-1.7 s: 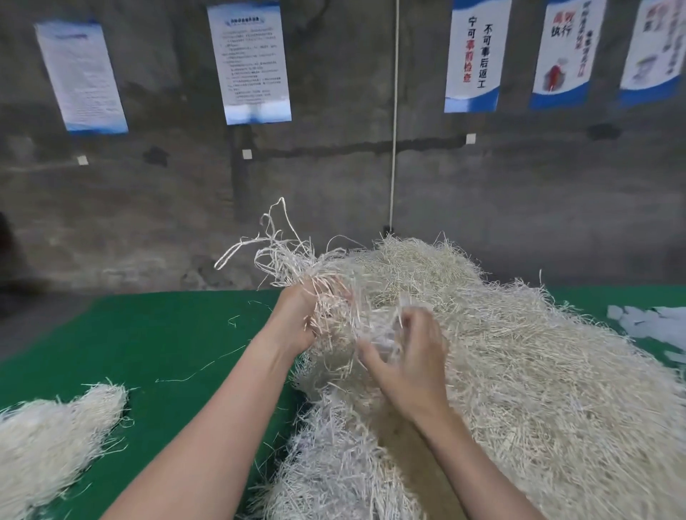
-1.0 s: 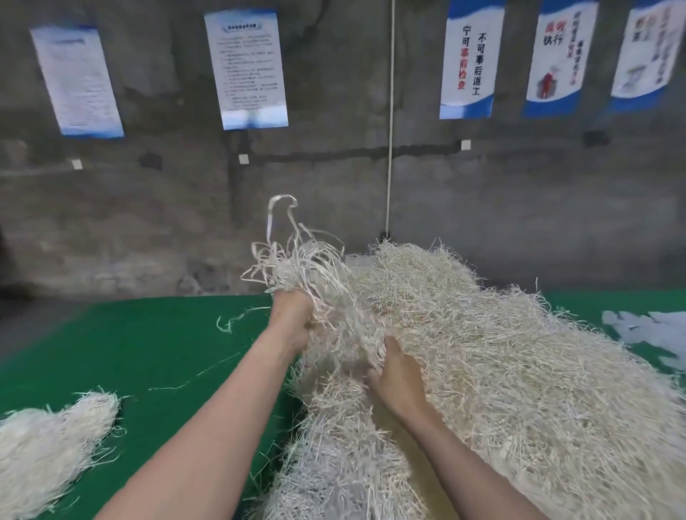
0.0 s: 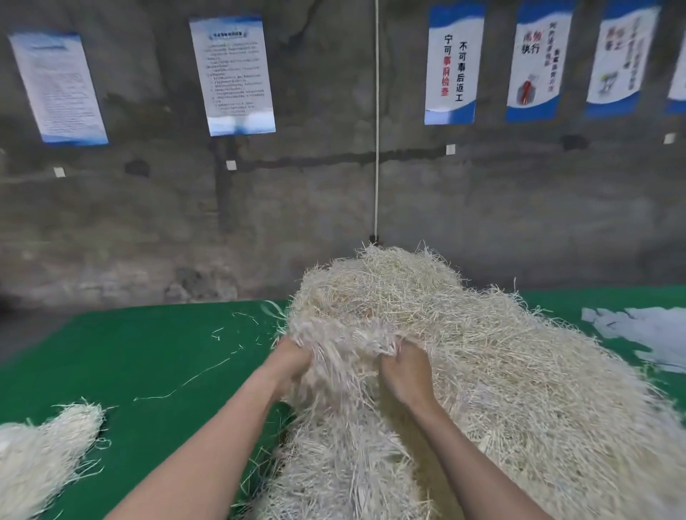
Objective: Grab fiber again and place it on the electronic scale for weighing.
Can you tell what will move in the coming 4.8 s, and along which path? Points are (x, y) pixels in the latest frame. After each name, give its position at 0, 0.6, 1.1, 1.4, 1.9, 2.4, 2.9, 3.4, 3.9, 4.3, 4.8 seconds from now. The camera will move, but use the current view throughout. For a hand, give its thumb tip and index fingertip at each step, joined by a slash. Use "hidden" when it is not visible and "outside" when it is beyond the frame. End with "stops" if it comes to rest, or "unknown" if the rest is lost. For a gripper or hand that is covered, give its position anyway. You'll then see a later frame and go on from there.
bundle of pale straw-like fiber: (334, 348) (290, 273) (266, 245) (288, 280) (293, 282) (300, 285) (315, 293) (349, 264) (335, 364) (234, 367) outside
left hand: (308, 363)/(316, 345) (283, 277)/(294, 271) (243, 225)/(283, 232) (275, 267)/(297, 282) (277, 283)/(285, 274) (317, 313)/(322, 278) (306, 327)/(321, 280) (372, 404)/(369, 391) (315, 413)/(316, 405) (228, 352)/(233, 342) outside
right hand: (383, 355)/(385, 356) (353, 390)/(367, 361) (352, 383)/(350, 383) (352, 342)/(337, 333) (353, 286)/(341, 262) (302, 258)/(330, 268) (337, 277)/(336, 269) (354, 235)/(363, 253) (331, 332)/(371, 338) (203, 364)/(273, 327) outside

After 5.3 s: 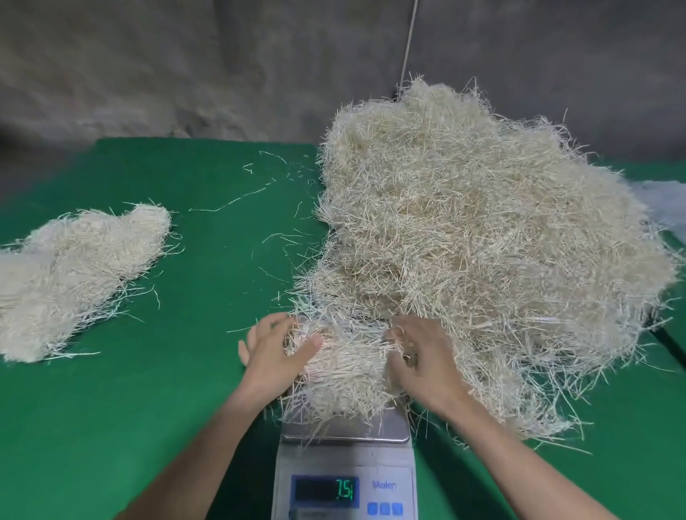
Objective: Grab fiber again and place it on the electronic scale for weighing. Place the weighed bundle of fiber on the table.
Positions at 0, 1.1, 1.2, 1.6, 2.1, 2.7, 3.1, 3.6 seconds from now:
bundle of pale straw-like fiber: (343, 370) (336, 371) (334, 370) (334, 370) (334, 370) (334, 370) (329, 377) (345, 309)
left hand: (320, 337)/(307, 320) (291, 318)/(299, 301) (287, 312)/(298, 296) (287, 303)/(299, 286) (286, 297)/(297, 282) (284, 297)/(290, 285) (318, 333)/(311, 334) (337, 313)/(315, 293)
right hand: (392, 347)/(383, 332) (370, 360)/(380, 324) (374, 351)/(385, 314) (389, 330)/(394, 323) (380, 328)/(381, 296) (380, 330)/(376, 301) (328, 414)/(326, 324) (328, 330)/(373, 283)

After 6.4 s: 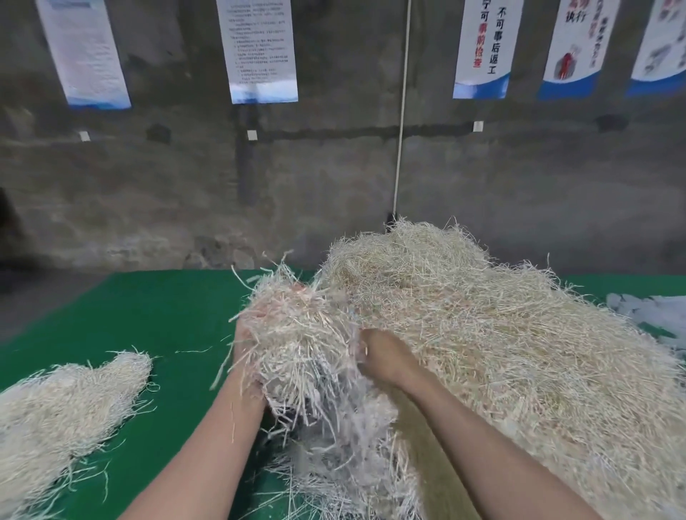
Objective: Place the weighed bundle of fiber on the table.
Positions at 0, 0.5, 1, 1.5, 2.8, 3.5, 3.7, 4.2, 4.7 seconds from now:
bundle of pale straw-like fiber: hidden hidden (288, 397) (317, 374) (334, 326) (328, 283) (328, 291) (325, 311) (328, 315)
right hand: (366, 354)/(358, 350) (413, 329)/(407, 279) (404, 339)/(386, 319) (421, 340)/(430, 355) (376, 323)/(388, 319) (382, 380)/(381, 397) (403, 337)/(387, 331) (379, 335)/(368, 321) (368, 312)/(359, 307)

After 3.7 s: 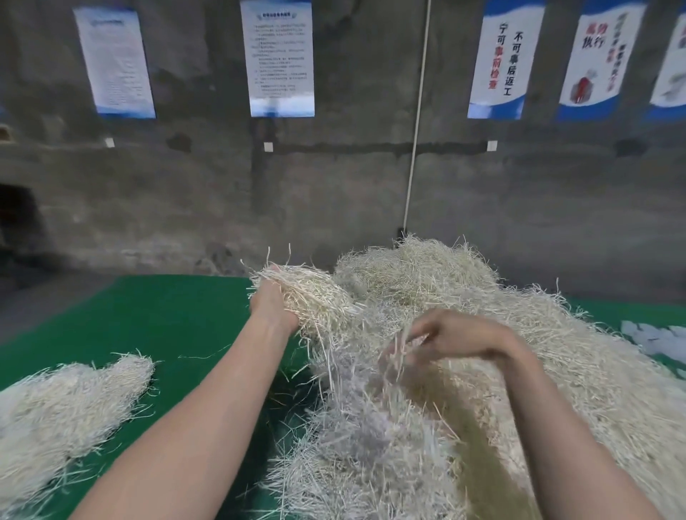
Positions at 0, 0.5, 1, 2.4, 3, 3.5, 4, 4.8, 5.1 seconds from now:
bundle of pale straw-like fiber: (329, 305) (325, 326) (329, 330) (298, 386) (317, 397) (333, 406) (293, 444) (329, 429) (303, 481)
right hand: (403, 357)/(387, 350) (380, 353)/(370, 338) (369, 329)/(361, 323) (297, 367)/(294, 346) unknown

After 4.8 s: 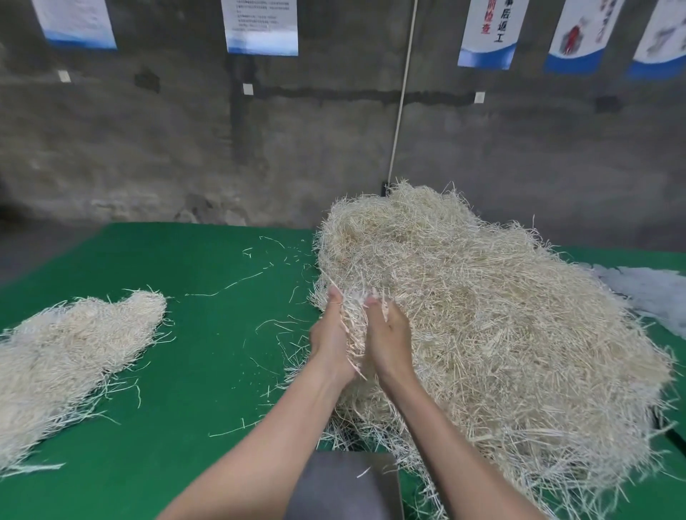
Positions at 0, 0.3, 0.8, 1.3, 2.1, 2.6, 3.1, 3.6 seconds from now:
bundle of pale straw-like fiber: (355, 322) (345, 346) (377, 320) (342, 322) (362, 328) (366, 334) (364, 353) (316, 349)
left hand: (338, 284)/(340, 312) (330, 269)/(343, 287) (368, 299)/(362, 298) (331, 278)/(350, 286) (355, 310)/(371, 320) (342, 256)/(344, 280) (375, 324)/(355, 314) (315, 344)/(324, 344)
right hand: (364, 295)/(364, 295) (339, 305)/(356, 260) (393, 298)/(391, 285) (328, 318)/(340, 280) (366, 286)/(381, 250) (375, 305)/(379, 291) (368, 299)/(354, 291) (334, 328)/(340, 320)

